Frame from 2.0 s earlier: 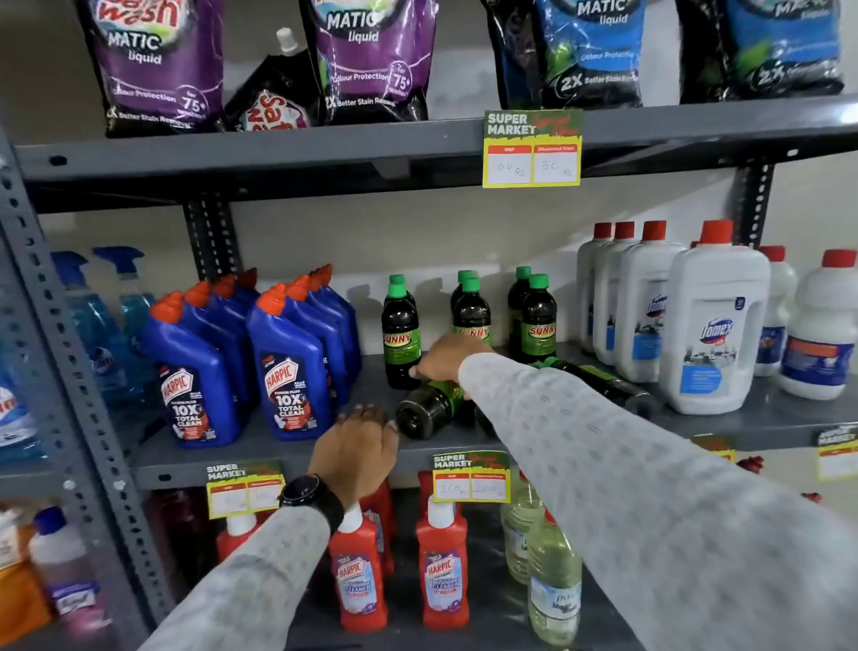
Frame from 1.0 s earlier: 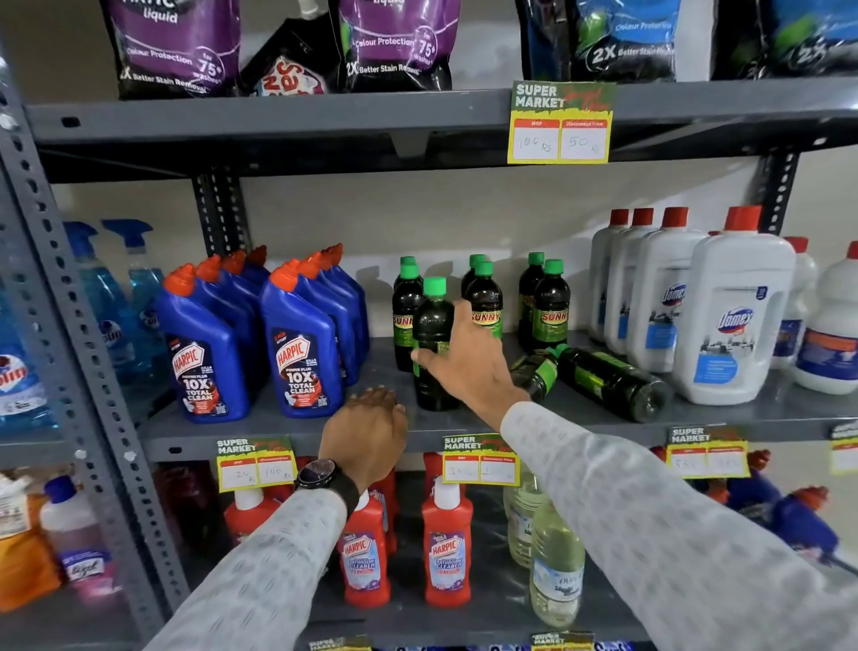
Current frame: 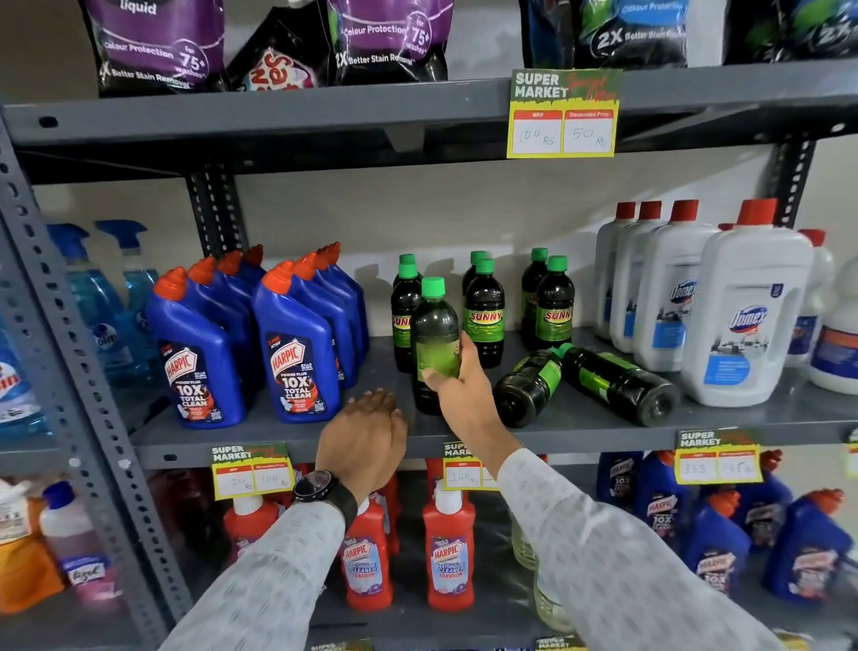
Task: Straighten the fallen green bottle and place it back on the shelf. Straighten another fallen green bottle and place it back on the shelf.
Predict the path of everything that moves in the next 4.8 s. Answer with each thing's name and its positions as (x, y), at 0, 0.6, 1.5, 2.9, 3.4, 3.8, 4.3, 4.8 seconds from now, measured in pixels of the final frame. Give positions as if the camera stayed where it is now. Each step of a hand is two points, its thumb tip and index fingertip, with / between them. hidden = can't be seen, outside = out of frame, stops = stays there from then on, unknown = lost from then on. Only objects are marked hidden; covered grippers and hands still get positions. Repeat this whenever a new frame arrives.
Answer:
dark green Sunny bottle: (530, 385) (530, 385) (530, 385) (531, 350) stops
right hand: (426, 376)/(447, 337) (418, 383)/(445, 345) (415, 352)/(469, 299) (507, 372)/(553, 320) (516, 379)/(532, 339) (520, 383)/(529, 345) (513, 388)/(535, 343) (523, 390)/(545, 346)

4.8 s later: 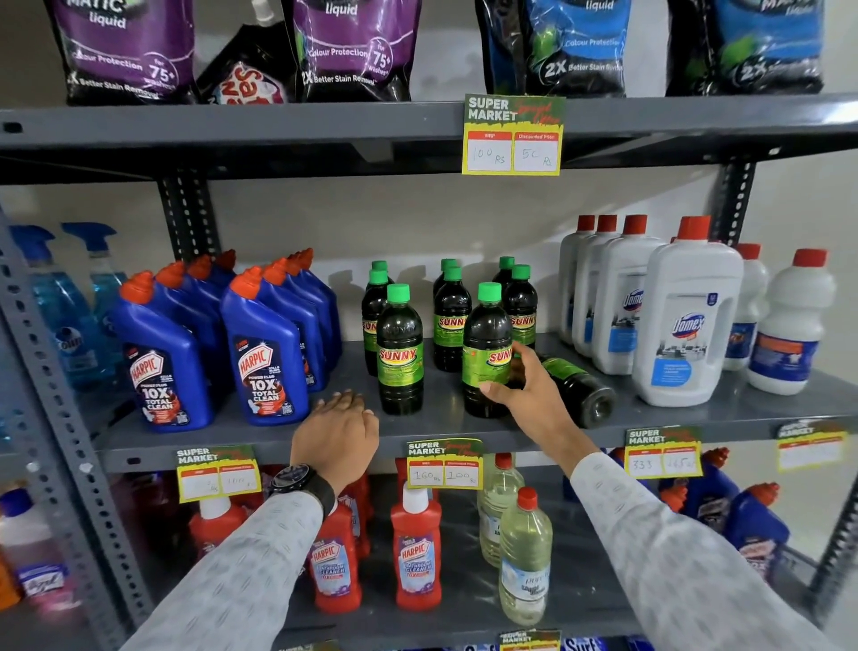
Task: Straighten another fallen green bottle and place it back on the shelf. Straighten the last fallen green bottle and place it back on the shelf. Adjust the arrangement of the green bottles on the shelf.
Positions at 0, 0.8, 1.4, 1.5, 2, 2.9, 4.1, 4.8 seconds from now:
dark green Sunny bottle: (487, 353) (482, 353) (482, 353) (482, 353) (482, 353) (482, 353) (482, 353) (467, 353)
dark green Sunny bottle: (574, 387) (569, 368) (566, 355) (568, 330) (570, 351) (567, 350) stops
left hand: (365, 412)/(356, 398) (367, 413)/(356, 406) (363, 411)/(355, 400) (364, 413)/(354, 403) (365, 412)/(355, 402) (366, 412)/(357, 399) (386, 395)/(364, 356) (399, 406)/(372, 357)
right hand: (485, 392)/(506, 350) (513, 329)/(528, 306) (544, 346)/(575, 361) (551, 324)/(576, 348) (542, 373)/(582, 354) (556, 380)/(562, 349) (510, 394)/(528, 363) (459, 400)/(486, 362)

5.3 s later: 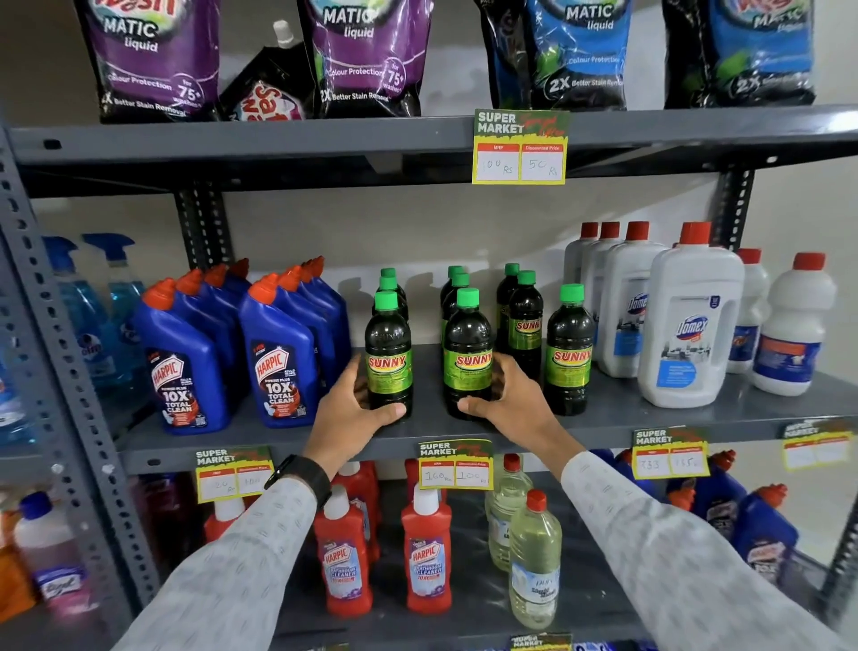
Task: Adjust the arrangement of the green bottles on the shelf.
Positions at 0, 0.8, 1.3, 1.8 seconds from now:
dark green Sunny bottle: (568, 353) (567, 353) (550, 352) (551, 352)
left hand: (404, 409)/(365, 353) (478, 405)/(437, 357) stops
right hand: (459, 405)/(489, 359) (558, 400)/(590, 362) (549, 397)/(572, 364) (542, 399)/(567, 362)

